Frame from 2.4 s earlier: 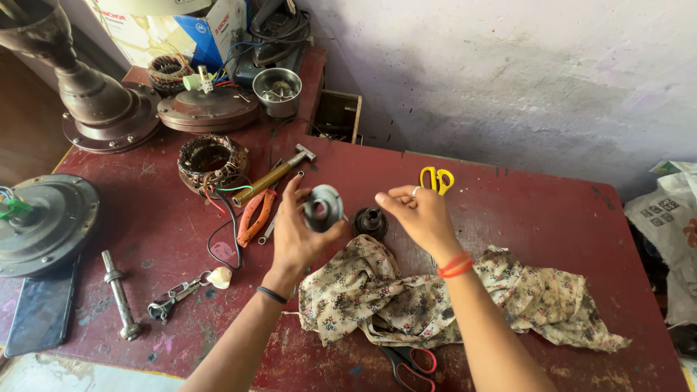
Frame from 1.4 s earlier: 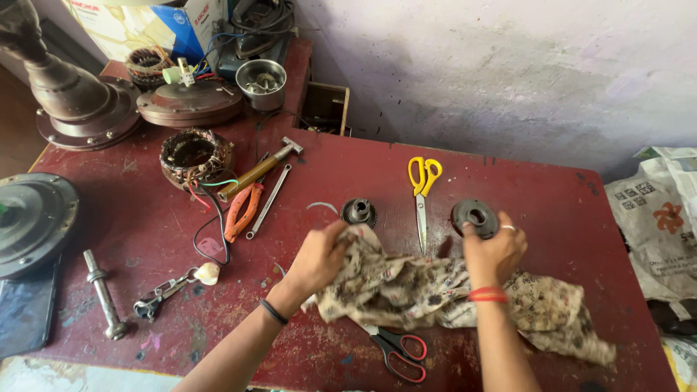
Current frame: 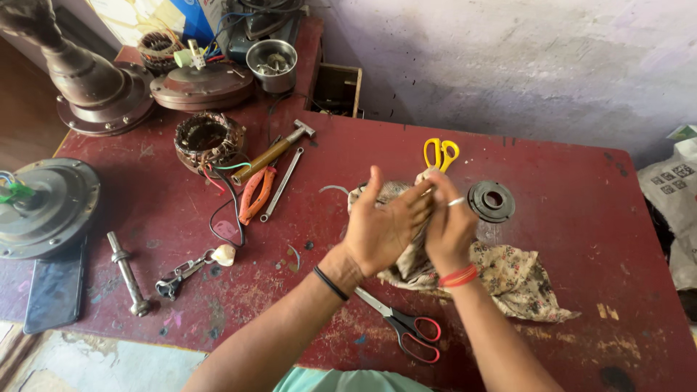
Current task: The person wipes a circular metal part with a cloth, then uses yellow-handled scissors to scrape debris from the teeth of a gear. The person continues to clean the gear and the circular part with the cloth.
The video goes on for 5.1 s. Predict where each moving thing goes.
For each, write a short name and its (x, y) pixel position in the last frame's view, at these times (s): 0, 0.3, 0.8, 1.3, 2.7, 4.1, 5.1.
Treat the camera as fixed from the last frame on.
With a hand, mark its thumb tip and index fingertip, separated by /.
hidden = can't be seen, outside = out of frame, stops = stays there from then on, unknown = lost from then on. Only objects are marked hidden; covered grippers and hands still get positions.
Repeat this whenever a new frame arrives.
floral cloth: (463, 267) (469, 261) (456, 263) (445, 261) (468, 251) (466, 255) (442, 231)
metal gear with hub: hidden hidden hidden hidden (370, 199) (367, 166) (359, 149)
left hand: (367, 165)/(435, 176) (356, 163)/(424, 163) (326, 168)/(369, 148) (307, 161)/(340, 142) (377, 219)/(357, 172) (373, 186)/(356, 141) (356, 157)/(342, 125)
right hand: (441, 187)/(433, 167) (399, 239)/(394, 213) (393, 253)/(382, 235) (388, 254)/(370, 239) (391, 193)/(387, 182) (389, 211)/(410, 233) (409, 196)/(411, 197)

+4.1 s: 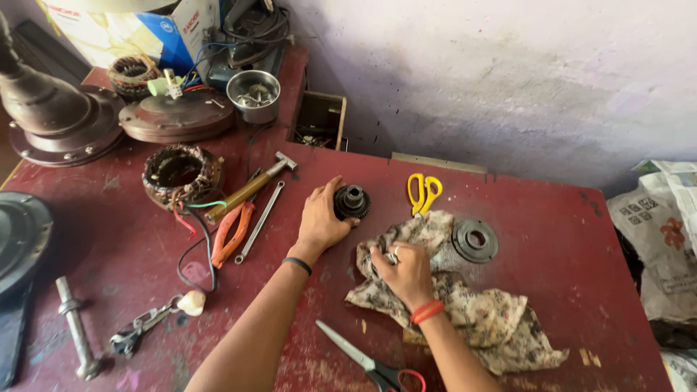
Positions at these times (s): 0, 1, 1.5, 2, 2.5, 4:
floral cloth: (452, 296) (387, 247) (380, 263) (391, 271) (344, 253) (344, 253)
metal gear with hub: (351, 201) (341, 185) (334, 183) (326, 177) stops
yellow-handled scissors: (420, 207) (420, 207) (420, 207) (420, 207) (420, 207) (402, 231)
left hand: (357, 223)/(339, 176) (339, 193)/(325, 159) (310, 177)/(338, 174) (303, 175)/(337, 175) (309, 175)/(340, 175) (305, 165)/(337, 177)
right hand: (373, 249)/(394, 271) (394, 234)/(396, 234) (383, 286)/(393, 286) (386, 310)/(395, 317) (415, 235)/(417, 235) (347, 189)/(351, 183)

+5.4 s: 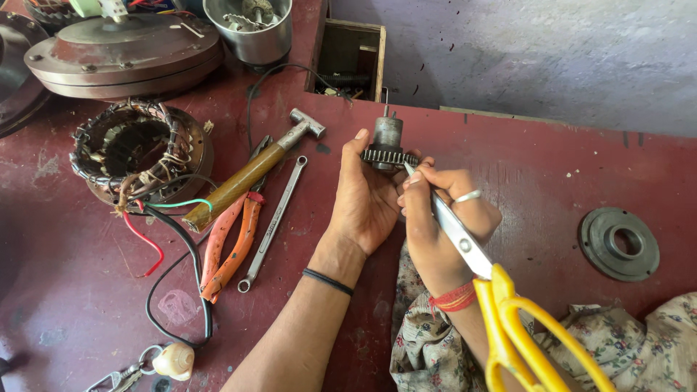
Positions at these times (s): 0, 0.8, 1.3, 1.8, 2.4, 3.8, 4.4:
yellow-handled scissors: (488, 274) (498, 272) (522, 260) (539, 255) (526, 260) (491, 276) (493, 285)
left hand: (357, 131)/(410, 152) (352, 135)/(397, 144) (349, 136)/(400, 146) (348, 135)/(396, 149) (347, 136)/(398, 148) (356, 148)/(409, 157) (352, 146)/(410, 153)
right hand: (417, 174)/(422, 177) (428, 171)/(439, 161) (467, 156)/(459, 159) (490, 155)/(464, 159) (467, 165)/(442, 154) (413, 185)/(419, 160) (416, 186)/(425, 163)

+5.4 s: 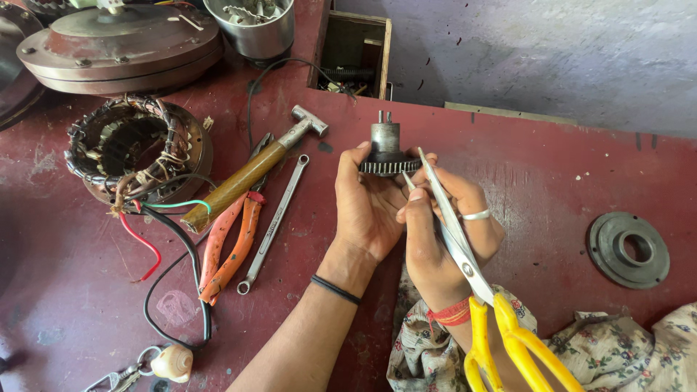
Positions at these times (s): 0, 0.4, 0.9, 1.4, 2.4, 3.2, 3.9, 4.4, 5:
floral cloth: (457, 348) (457, 348) (457, 348) (457, 348) (481, 331) (484, 329) (478, 341) stops
metal gear with hub: (388, 155) (389, 154) (387, 154) (387, 154) (362, 146) (386, 154) (403, 162) (390, 156) (392, 154)
yellow-handled scissors: (487, 297) (485, 290) (488, 294) (484, 289) (529, 161) (571, 153) (555, 165) (593, 155) (548, 283)
left hand: (361, 142)/(414, 151) (362, 145)/(409, 152) (362, 148)/(403, 149) (360, 143)/(410, 150) (332, 137)/(378, 136) (356, 135)/(399, 148) (372, 140)/(421, 154) (359, 137)/(411, 154) (359, 139)/(420, 152)
right hand: (418, 189)/(428, 172) (417, 186)/(428, 168) (425, 182)/(435, 161) (414, 186)/(425, 168) (440, 204)/(445, 201) (480, 192)/(484, 193) (457, 175)/(451, 171) (489, 176)/(501, 175) (455, 181)/(471, 185)

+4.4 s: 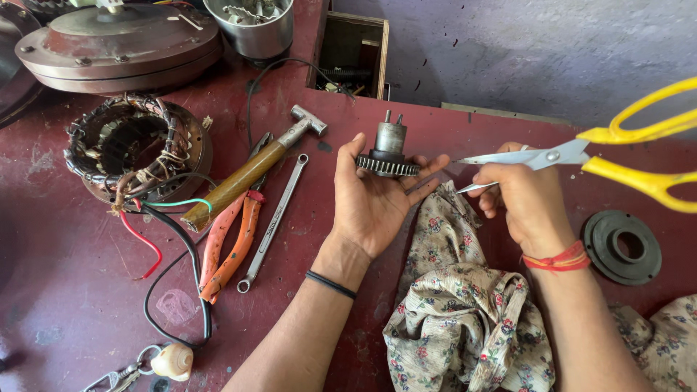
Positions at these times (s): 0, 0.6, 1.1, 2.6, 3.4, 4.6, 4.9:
yellow-handled scissors: (580, 152) (540, 273) (516, 274) (503, 284) (491, 281) (481, 284) (510, 286)
left hand: (358, 135)/(408, 152) (357, 137)/(416, 150) (362, 141)/(419, 150) (358, 144)/(418, 150) (360, 144)/(421, 151) (357, 150)/(412, 154) (347, 143)/(412, 150)
right hand: (482, 174)/(494, 173) (450, 176)/(466, 180) (431, 184)/(444, 187) (423, 188)/(438, 194) (423, 186)/(439, 190) (412, 188)/(426, 191) (437, 186)/(454, 188)

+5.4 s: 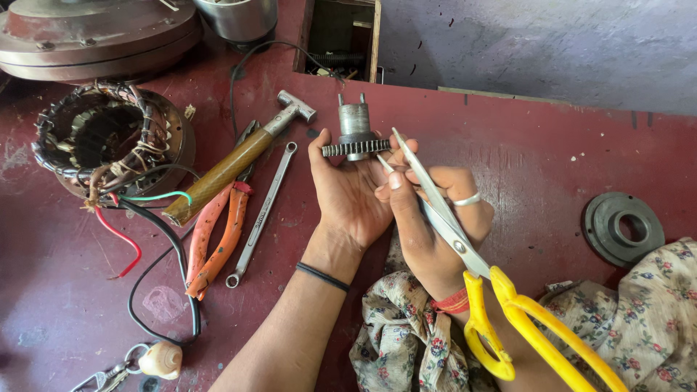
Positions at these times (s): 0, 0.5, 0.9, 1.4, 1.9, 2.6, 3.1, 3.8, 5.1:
floral cloth: (452, 332) (452, 332) (452, 332) (452, 332) (452, 332) (452, 332) (452, 332) (573, 342) (574, 367)
metal gear with hub: (355, 136) (366, 136) (370, 139) (371, 139) (367, 140) (371, 140) (357, 129) (362, 139) (404, 148)
yellow-handled scissors: (482, 271) (477, 266) (490, 272) (529, 255) (510, 252) (533, 242) (614, 239) (574, 389) (577, 268)
left hand: (319, 129)/(382, 138) (327, 128)/(417, 144) (331, 123)/(407, 139) (317, 126)/(393, 137) (314, 123)/(395, 134) (323, 122)/(397, 130) (310, 115)/(386, 127) (315, 127)/(390, 141) (371, 139)/(404, 156)
right hand: (397, 179)/(413, 180) (395, 174)/(409, 174) (410, 174)/(426, 169) (440, 170)/(454, 169) (415, 171)/(431, 171) (435, 166)/(452, 167) (490, 183)/(502, 176) (486, 315)/(490, 304) (495, 189)/(488, 169)

